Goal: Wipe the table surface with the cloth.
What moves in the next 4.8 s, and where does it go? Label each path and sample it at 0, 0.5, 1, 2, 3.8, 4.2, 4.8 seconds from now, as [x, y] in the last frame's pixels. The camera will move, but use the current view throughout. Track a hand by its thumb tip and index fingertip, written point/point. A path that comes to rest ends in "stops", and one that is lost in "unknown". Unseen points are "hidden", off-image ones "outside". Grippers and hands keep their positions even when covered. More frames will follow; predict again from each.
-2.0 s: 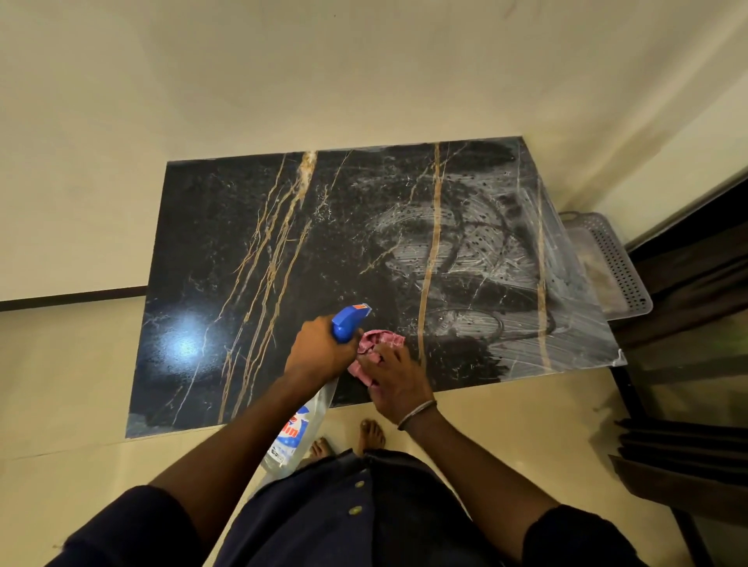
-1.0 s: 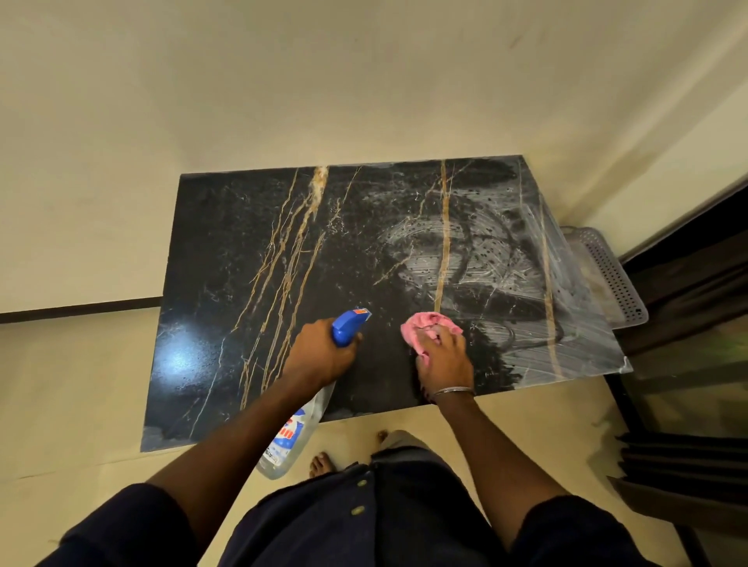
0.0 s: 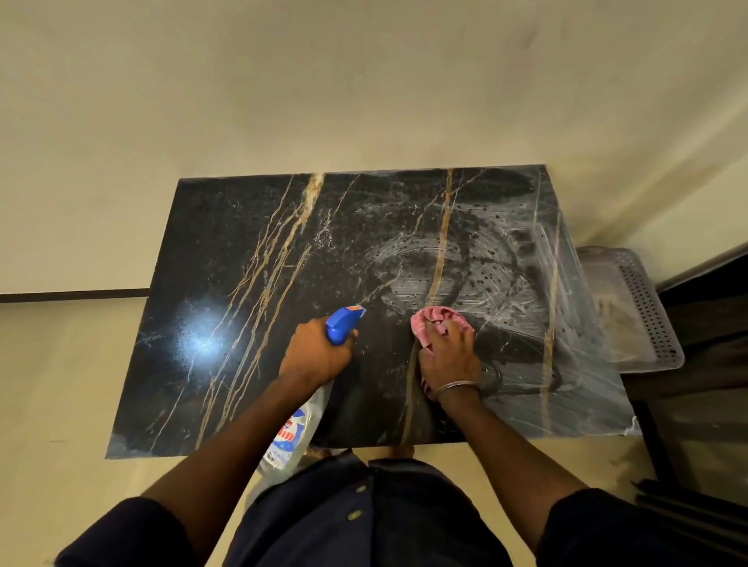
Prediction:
clear spray bottle with blue nozzle: [309, 409] [292, 366] [286, 343] [279, 337] [266, 294] [276, 305] [284, 328]
pink checkered cloth: [439, 327] [364, 314] [430, 292] [356, 257] [322, 218] [366, 244] [390, 262]
left hand: [353, 335]/[342, 330] [342, 303]/[335, 302] [336, 280]/[330, 278] [319, 275]/[310, 270] [298, 235]/[286, 235] [318, 247]/[308, 243] [334, 265]/[327, 259]
right hand: [423, 350]/[430, 323] [345, 350]/[346, 317] [404, 307]/[416, 289] [343, 281]/[347, 257] [322, 235]/[307, 212] [378, 218]/[367, 234] [394, 236]/[388, 248]

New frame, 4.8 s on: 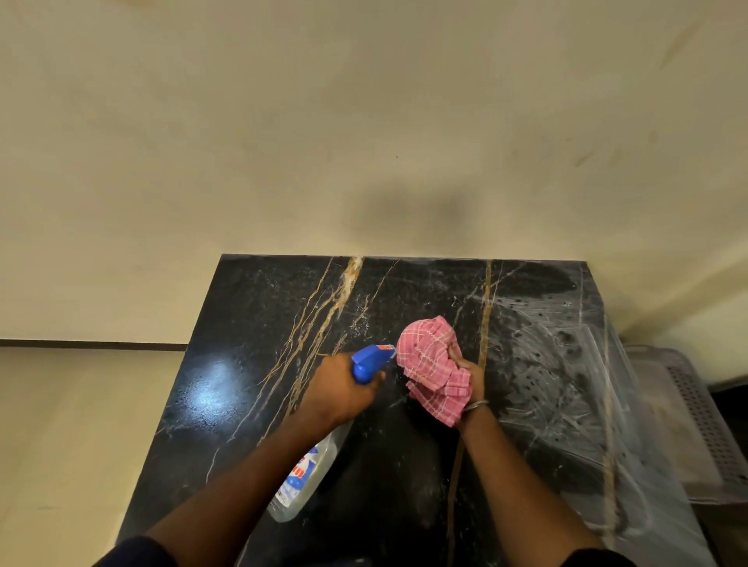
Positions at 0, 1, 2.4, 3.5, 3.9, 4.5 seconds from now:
clear spray bottle with blue nozzle: [324, 449] [330, 375] [329, 422] [362, 464] [383, 501] [413, 545]
pink checkered cloth: [434, 367] [389, 290] [417, 340] [521, 382] [448, 422] [540, 459]
left hand: [381, 377]/[374, 369] [366, 319]/[356, 316] [363, 350]/[354, 352] [406, 383]/[395, 391] [428, 410]/[415, 423] [460, 452]/[452, 463]
right hand: [441, 342]/[430, 348] [386, 314]/[380, 292] [407, 364]/[406, 336] [510, 409]/[513, 377] [438, 458]/[438, 418] [523, 489]/[528, 450]

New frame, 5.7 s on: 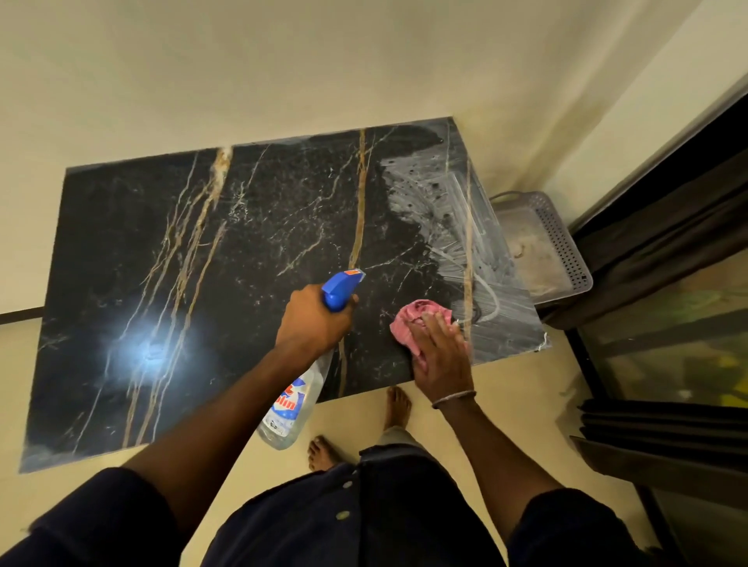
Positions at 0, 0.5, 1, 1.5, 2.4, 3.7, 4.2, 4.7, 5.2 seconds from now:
clear spray bottle with blue nozzle: [307, 375] [352, 337] [340, 314] [299, 288] [293, 253] [293, 218] [295, 209] [275, 201] [240, 207]
pink checkered cloth: [423, 324] [390, 312] [461, 270] [398, 247] [427, 211] [397, 169] [346, 170] [360, 143] [249, 151]
left hand: [353, 299]/[342, 304] [389, 261]/[376, 277] [372, 239]/[361, 254] [333, 219]/[323, 228] [321, 191]/[310, 201] [312, 160]/[304, 168] [312, 152]/[304, 163] [285, 147]/[280, 154] [247, 146]/[240, 157]
right hand: [419, 355]/[414, 320] [384, 348]/[375, 310] [443, 293]/[450, 265] [400, 275]/[394, 243] [415, 224]/[424, 206] [390, 189]/[389, 166] [341, 189]/[336, 166] [345, 158]/[348, 134] [250, 168]/[227, 151]

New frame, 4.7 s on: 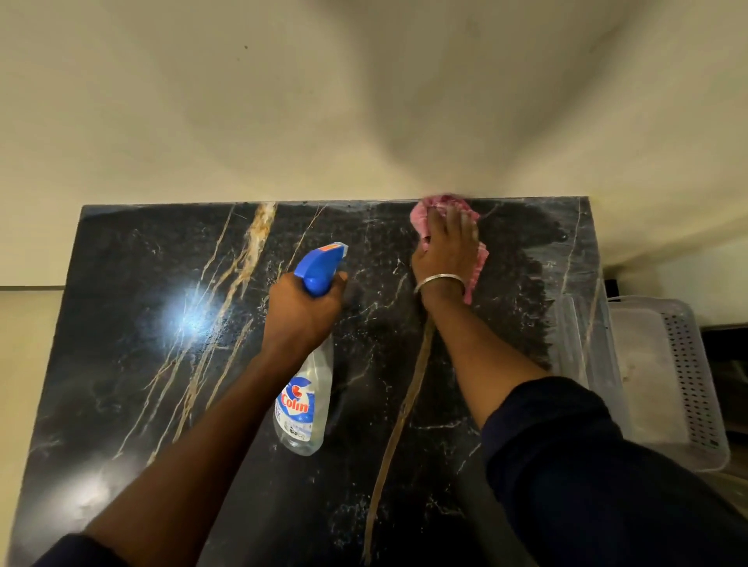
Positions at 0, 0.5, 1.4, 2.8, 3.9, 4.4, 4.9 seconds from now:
clear spray bottle with blue nozzle: [311, 367] [262, 375] [401, 452] [390, 406] [399, 449] [400, 463] [413, 486]
pink checkered cloth: [448, 227] [297, 222] [507, 305] [584, 223] [485, 290] [592, 308] [564, 332]
left hand: [339, 274]/[331, 287] [286, 274]/[274, 283] [467, 347]/[446, 361] [433, 302]/[415, 310] [447, 341]/[426, 351] [455, 350]/[431, 361] [471, 376]/[447, 381]
right hand: [422, 244]/[433, 210] [294, 247]/[269, 219] [523, 282]/[510, 275] [569, 249]/[582, 213] [466, 322]/[469, 282] [562, 332]/[578, 292] [547, 361]/[553, 319]

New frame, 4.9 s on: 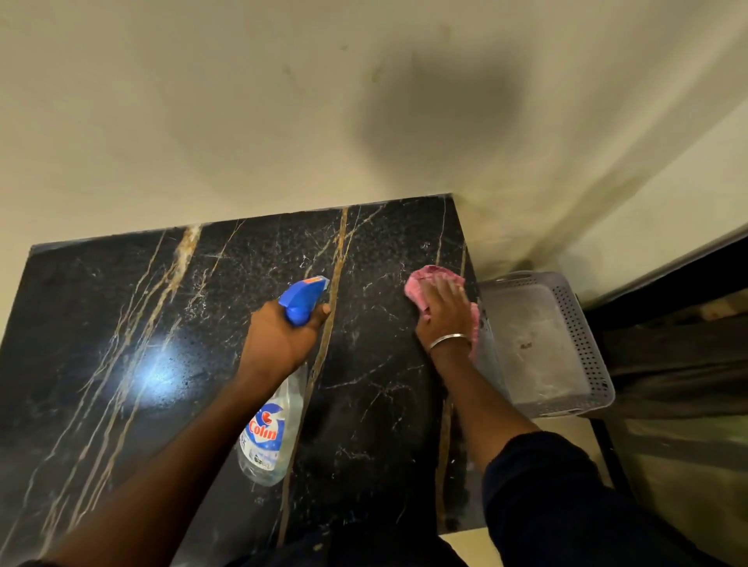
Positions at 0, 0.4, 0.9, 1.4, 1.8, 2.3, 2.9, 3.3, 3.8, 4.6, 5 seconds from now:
clear spray bottle with blue nozzle: [284, 395] [281, 414] [297, 448] [311, 490] [312, 510] [306, 533] outside outside outside outside outside
pink checkered cloth: [436, 292] [444, 305] [465, 326] [391, 373] [497, 359] [394, 405] [469, 422] [420, 461] [492, 481] outside [532, 537]
left hand: [323, 305]/[309, 314] [318, 317]/[301, 331] [337, 354]/[322, 367] [353, 397]/[341, 401] [356, 410]/[341, 420] [351, 438]/[338, 442] [335, 472]/[325, 468] [338, 486]/[325, 487] [330, 514]/[316, 505] outside outside/[455, 556]
right hand: [427, 318]/[426, 284] [428, 332]/[428, 299] [454, 353]/[454, 318] [383, 414]/[375, 370] [491, 389]/[495, 350] [385, 448]/[378, 403] [451, 450]/[455, 409] [419, 494]/[407, 452] [473, 507]/[482, 467] outside/[480, 506] [551, 530]/[535, 499]

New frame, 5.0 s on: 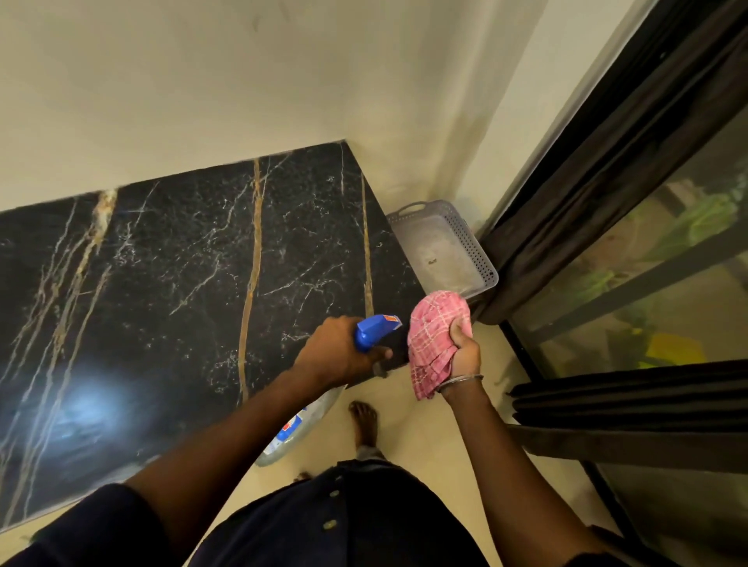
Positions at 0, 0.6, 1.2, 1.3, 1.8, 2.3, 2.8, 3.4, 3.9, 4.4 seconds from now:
clear spray bottle with blue nozzle: [318, 406] [306, 365] [300, 322] [302, 321] [295, 330] [292, 265] [290, 222] [277, 208] [244, 213] [178, 218]
pink checkered cloth: [436, 339] [410, 291] [387, 250] [398, 274] [409, 307] [371, 223] [338, 156] [350, 177] [353, 174] [278, 166]
left hand: [389, 348]/[375, 337] [348, 294]/[337, 296] [329, 253]/[317, 260] [331, 255]/[320, 258] [331, 260]/[317, 262] [322, 205]/[309, 209] [316, 168]/[304, 170] [300, 156]/[290, 154] [270, 159]/[261, 159] [198, 162]/[188, 165]
right hand: [444, 322]/[436, 318] [404, 311]/[399, 278] [389, 272]/[379, 242] [398, 296]/[388, 265] [410, 332]/[395, 301] [372, 243]/[360, 218] [339, 178]/[330, 156] [350, 197]/[340, 171] [350, 194]/[346, 165] [262, 180]/[264, 158]

